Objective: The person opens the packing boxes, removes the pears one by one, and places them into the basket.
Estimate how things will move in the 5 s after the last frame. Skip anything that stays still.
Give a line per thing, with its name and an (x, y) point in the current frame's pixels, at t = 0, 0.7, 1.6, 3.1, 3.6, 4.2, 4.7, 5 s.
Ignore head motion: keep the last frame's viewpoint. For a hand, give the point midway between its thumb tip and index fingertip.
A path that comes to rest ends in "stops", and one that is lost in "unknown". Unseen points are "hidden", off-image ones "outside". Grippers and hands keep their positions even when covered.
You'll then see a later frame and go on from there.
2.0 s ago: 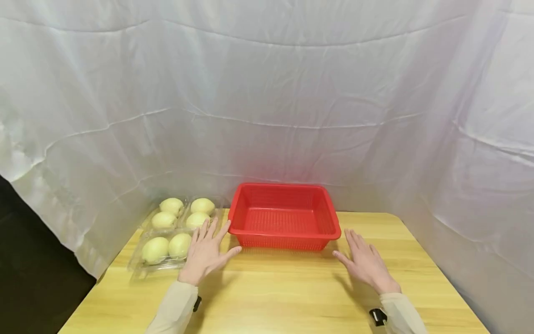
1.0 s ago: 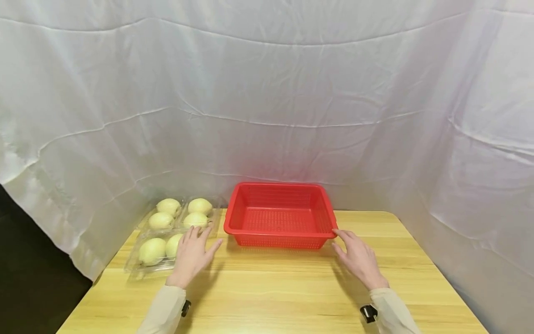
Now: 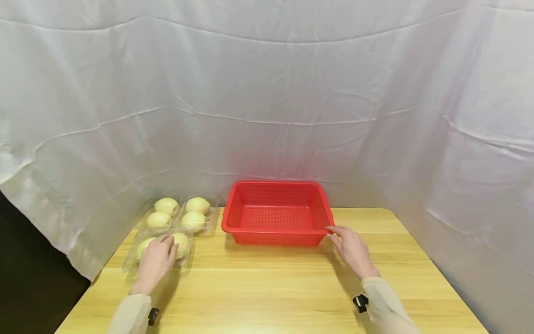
clear plastic clamshell box: (160, 252) (164, 252) (186, 256) (222, 269) (240, 271) (265, 272) (269, 272) (273, 272)
yellow pear: (145, 248) (155, 247) (176, 254) (219, 279) (238, 281) (264, 281) (269, 281) (272, 281)
yellow pear: (180, 245) (177, 245) (199, 249) (223, 254) (241, 256) (262, 256) (267, 256) (269, 255)
left hand: (178, 243) (170, 239) (183, 243) (215, 254) (231, 257) (253, 255) (258, 258) (262, 260)
right hand: (328, 232) (328, 231) (329, 231) (327, 232) (319, 235) (280, 266) (275, 279) (273, 277)

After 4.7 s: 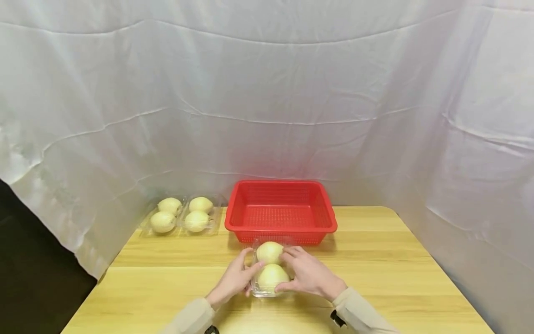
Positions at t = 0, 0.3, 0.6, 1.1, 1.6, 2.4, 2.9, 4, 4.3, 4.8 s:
left hand: (261, 255) (265, 257) (262, 263) (261, 273) (263, 277) (266, 285) (263, 284) (260, 277) (260, 268) (260, 256)
right hand: (278, 276) (276, 274) (270, 279) (268, 281) (267, 279) stops

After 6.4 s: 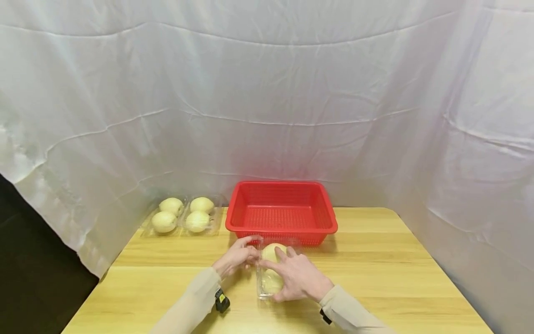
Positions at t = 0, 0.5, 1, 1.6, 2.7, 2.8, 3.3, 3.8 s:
left hand: (263, 248) (265, 245) (265, 243) (260, 250) (259, 261) stops
right hand: (266, 279) (266, 279) (265, 279) (265, 280) (268, 275) (269, 275) (280, 271) (309, 255)

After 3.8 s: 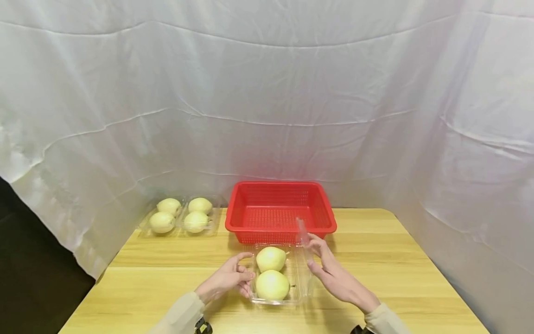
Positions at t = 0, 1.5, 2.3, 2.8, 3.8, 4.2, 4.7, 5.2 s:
clear plastic clamshell box: (282, 271) (292, 271) stops
yellow pear: (272, 285) (272, 285) (272, 285) (272, 285) (279, 278) (281, 278) stops
left hand: (256, 265) (259, 261) (260, 259) (261, 256) (282, 271) (284, 273) (290, 275) (292, 277)
right hand: (308, 255) (341, 263) (336, 261) (326, 262) (317, 231) stops

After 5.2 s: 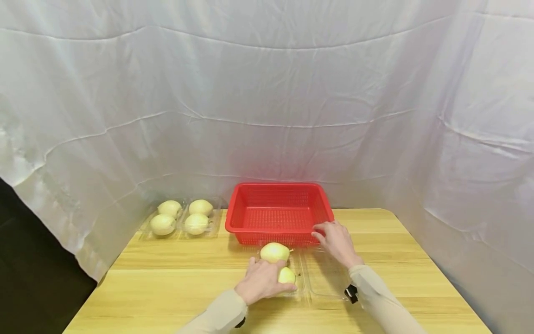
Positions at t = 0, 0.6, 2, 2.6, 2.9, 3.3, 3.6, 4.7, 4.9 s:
yellow pear: (285, 277) (284, 269) (257, 236) (245, 218) (245, 215) (245, 212) (248, 214) (254, 221) hidden
left hand: (293, 278) (292, 266) (262, 224) (249, 208) (253, 202) (256, 207) (258, 211) (262, 220) (262, 219)

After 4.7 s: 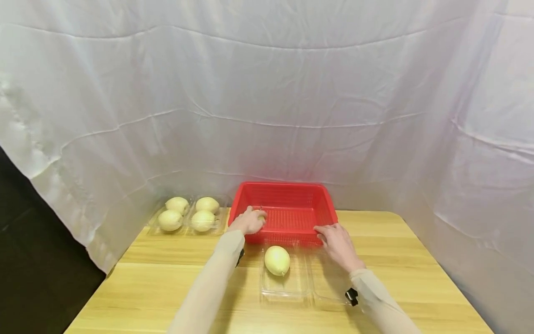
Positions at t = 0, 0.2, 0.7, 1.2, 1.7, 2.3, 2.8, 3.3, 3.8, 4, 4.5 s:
left hand: (268, 219) (268, 219) (267, 219) (268, 217) (259, 219) (236, 216) (237, 217) stops
right hand: (317, 233) (317, 233) (317, 233) (318, 233) (317, 233) (314, 233) (295, 249) (286, 259) (275, 264) stops

